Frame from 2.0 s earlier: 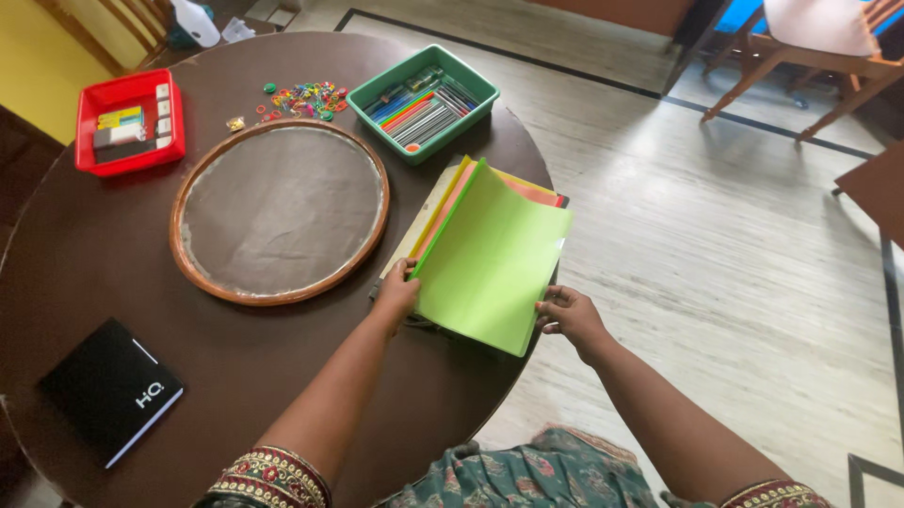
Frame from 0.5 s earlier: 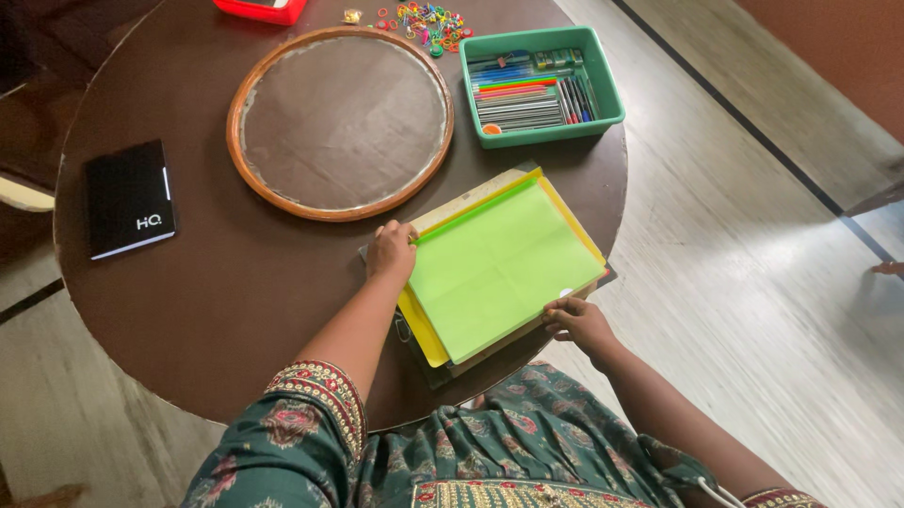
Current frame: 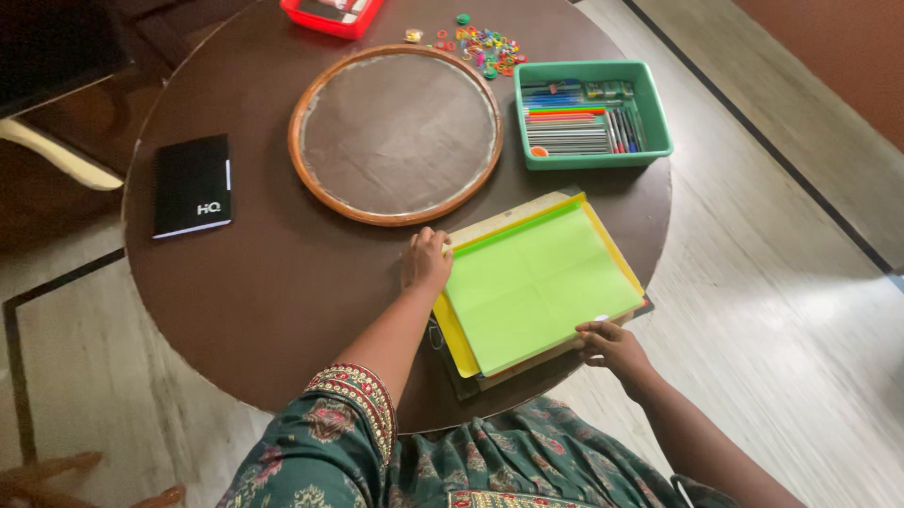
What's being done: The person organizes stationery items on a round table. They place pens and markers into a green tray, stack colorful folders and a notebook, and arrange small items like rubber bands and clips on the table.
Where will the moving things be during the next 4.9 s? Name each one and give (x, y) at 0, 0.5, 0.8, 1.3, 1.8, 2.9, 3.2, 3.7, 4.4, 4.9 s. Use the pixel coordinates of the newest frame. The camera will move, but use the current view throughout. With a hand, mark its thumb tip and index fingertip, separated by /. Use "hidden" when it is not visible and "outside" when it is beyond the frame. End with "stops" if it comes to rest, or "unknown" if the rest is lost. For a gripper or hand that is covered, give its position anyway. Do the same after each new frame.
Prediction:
light green plastic folder: (540, 289) (515, 273) (515, 273) (515, 273) (515, 273) (515, 273) (515, 273) (515, 273) (503, 270) (496, 275)
stack of colorful folders and file board: (528, 294) (528, 294) (528, 294) (528, 294) (528, 294) (528, 294) (528, 294) (528, 294) (514, 288) (508, 293)
black HQ spiral notebook: (192, 185) (192, 185) (192, 185) (191, 183) (225, 191) (519, 281) (512, 270) (501, 267) (502, 270) (494, 277)
left hand: (450, 252)/(447, 242) (298, 298)/(293, 291) (250, 298)/(239, 290) (209, 227)/(185, 234) (254, 226)/(239, 233) (468, 282)/(460, 265) (463, 281)/(449, 256) (453, 279)/(442, 259) (425, 298)/(408, 295) (415, 276)/(406, 294)
right hand: (586, 334)/(579, 332) (568, 284)/(561, 276) (477, 268)/(473, 260) (460, 282)/(458, 277) (472, 285)/(472, 281) (594, 276)/(587, 267) (578, 262)/(574, 254) (571, 255)/(574, 244) (585, 245)/(597, 251) (591, 253)/(592, 277)

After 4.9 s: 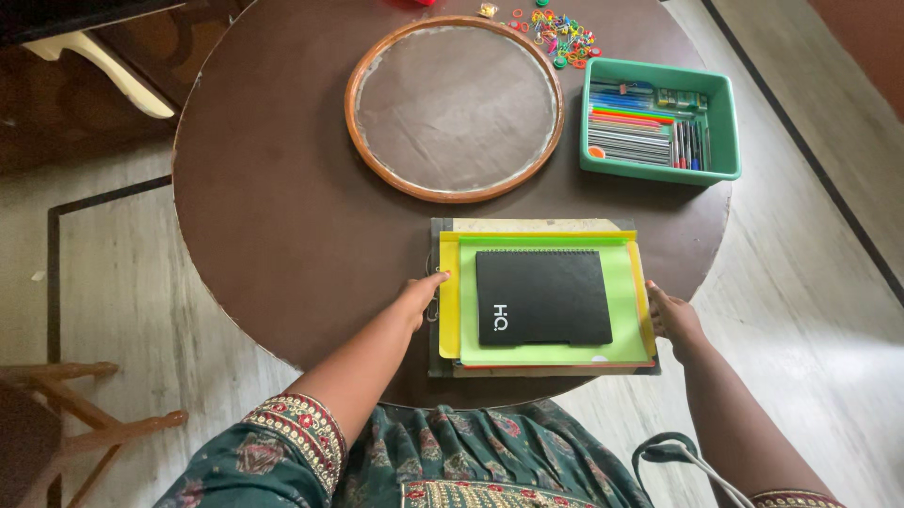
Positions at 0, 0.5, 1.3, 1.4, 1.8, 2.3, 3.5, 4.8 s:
light green plastic folder: (548, 299) (524, 273) (501, 132) (499, 127) (500, 118) (487, 109) (440, 91) (440, 91)
stack of colorful folders and file board: (541, 299) (514, 275) (496, 141) (495, 137) (493, 129) (481, 119) (435, 102) (435, 102)
black HQ spiral notebook: (542, 298) (518, 273) (502, 138) (502, 132) (504, 121) (487, 110) (442, 88) (442, 88)
left hand: (450, 273)/(435, 287) (394, 237)/(398, 251) (377, 125)/(397, 143) (376, 119)/(393, 138) (382, 108)/(395, 127) (370, 114)/(380, 120) (295, 300)/(290, 280) (677, 290)/(662, 273)
right hand: (652, 284)/(644, 308) (631, 271)/(615, 279) (605, 96)/(588, 116) (600, 87)/(588, 107) (594, 75)/(594, 99) (587, 74)/(592, 73) (745, 385)/(748, 361) outside

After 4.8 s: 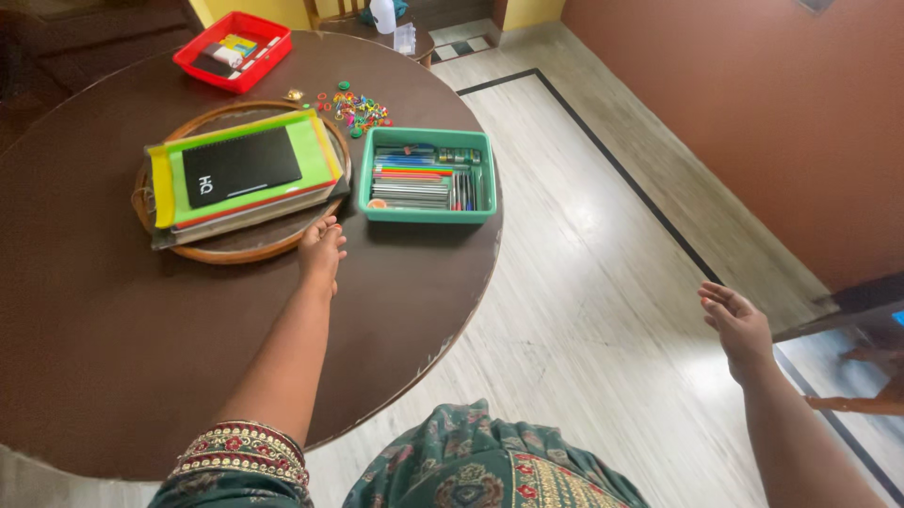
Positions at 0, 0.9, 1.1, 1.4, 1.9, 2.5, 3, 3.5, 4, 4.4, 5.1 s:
green tray of pens and pencils: (427, 175) (427, 175) (427, 175) (427, 175) (451, 131) (461, 161) (429, 211) (369, 229) (353, 220) (322, 220) (322, 220)
left hand: (336, 227)/(336, 220) (424, 157)/(415, 155) (430, 161)/(418, 163) (437, 160)/(429, 173) (478, 160)/(462, 173) (508, 187)/(489, 203) (490, 227)/(481, 244) (424, 245)/(413, 264) (411, 230)/(397, 253) (411, 227)/(414, 267) (441, 44)/(431, 50)
right hand: (708, 301)/(705, 286) (732, 84)/(723, 84) (698, 48)/(688, 50) (670, 11)/(659, 14) outside outside outside (468, 2)/(458, 13) (468, 14)/(460, 26) outside/(471, 4) outside

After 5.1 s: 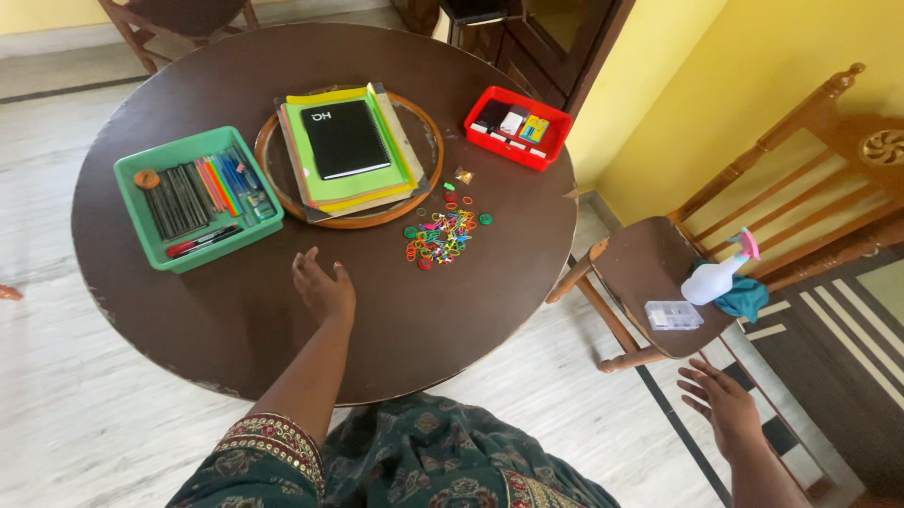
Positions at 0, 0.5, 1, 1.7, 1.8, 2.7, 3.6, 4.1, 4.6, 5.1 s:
red tray of chargers: (518, 127) (518, 127) (518, 127) (518, 127) (518, 127) (518, 130) (307, 261) (278, 280) (259, 284) (259, 284)
left hand: (337, 265)/(312, 250) (373, 255)/(354, 243) (352, 252)/(330, 245) (399, 311)/(375, 316) (403, 314)/(378, 320) (394, 267)/(374, 269) (238, 302)/(242, 298) (209, 325)/(206, 325) (198, 322)/(180, 326) (315, 262)/(300, 244)
right hand: (701, 375)/(692, 364) (672, 299)/(662, 296) (619, 223)/(611, 225) (569, 127)/(564, 133) (566, 123)/(564, 129) (564, 133)/(562, 133) (364, 228)/(360, 225) (330, 246)/(329, 236) (333, 244)/(326, 232) (479, 188)/(471, 185)

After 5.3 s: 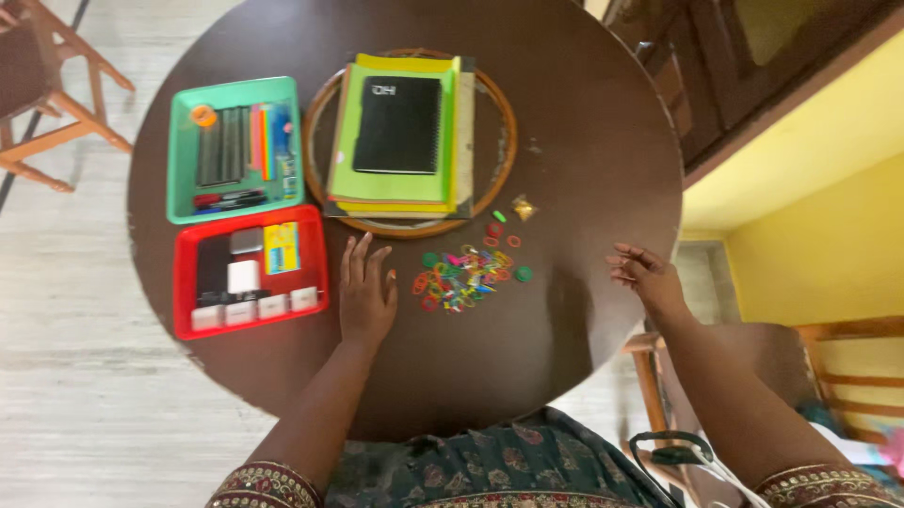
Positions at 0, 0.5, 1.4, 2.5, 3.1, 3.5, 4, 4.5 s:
clear plastic compartment box: hidden (697, 427) (697, 427) (699, 364) (659, 195) (563, 163) (471, 109) (426, 76)
left hand: (390, 274)/(384, 248) (630, 261)/(636, 238) (662, 236)/(665, 216) (669, 229)/(676, 206) (450, 303)/(436, 282) (359, 412)/(321, 424) (384, 479)/(392, 492) (396, 461)/(395, 477)
right hand: (626, 258)/(619, 247) (806, 380)/(798, 368) (766, 407)/(754, 412) (790, 358)/(791, 360) (739, 205)/(731, 199) (623, 151)/(614, 149) (549, 81)/(535, 82) (515, 76)/(503, 79)

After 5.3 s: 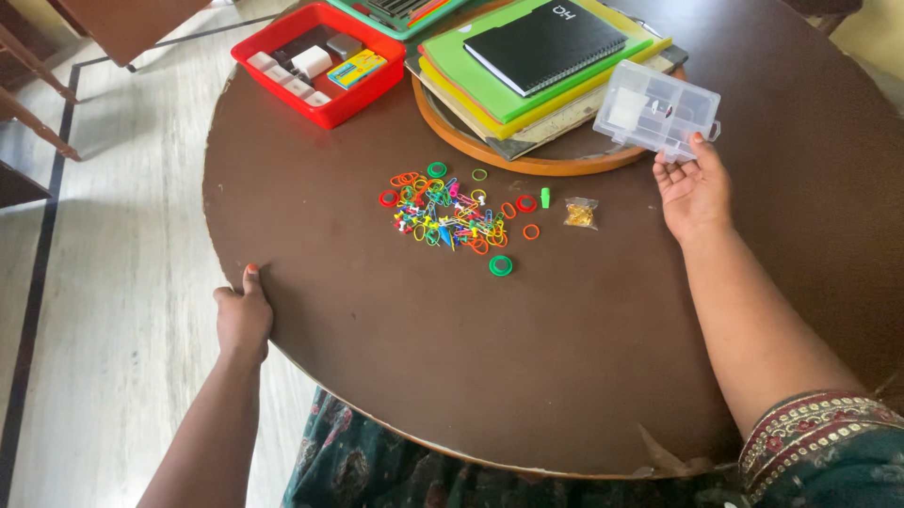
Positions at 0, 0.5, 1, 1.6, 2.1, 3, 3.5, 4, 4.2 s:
clear plastic compartment box: (657, 111) (656, 121) (644, 122) (529, 108) (519, 148) (670, 248) (677, 241) (641, 230) (643, 230)
small packet of gold pins: (581, 213) (581, 213) (581, 213) (581, 213) (581, 213) (581, 213) (593, 209) (628, 221) (627, 224)
left hand: (251, 268)/(234, 292) (252, 282)/(237, 306) (340, 187)/(320, 150) (502, 148)/(493, 78) (484, 178)/(469, 79) (550, 215)/(561, 181) (584, 215)/(589, 198) (626, 237)/(634, 206) (624, 237)/(633, 206)
right hand: (699, 138)/(683, 138) (696, 144)/(683, 143) (687, 140)/(674, 133) (585, 97)/(580, 79) (577, 117)/(577, 103) (743, 139)/(730, 146) (767, 154)/(758, 143) (738, 156)/(739, 145) (731, 158)/(760, 134)

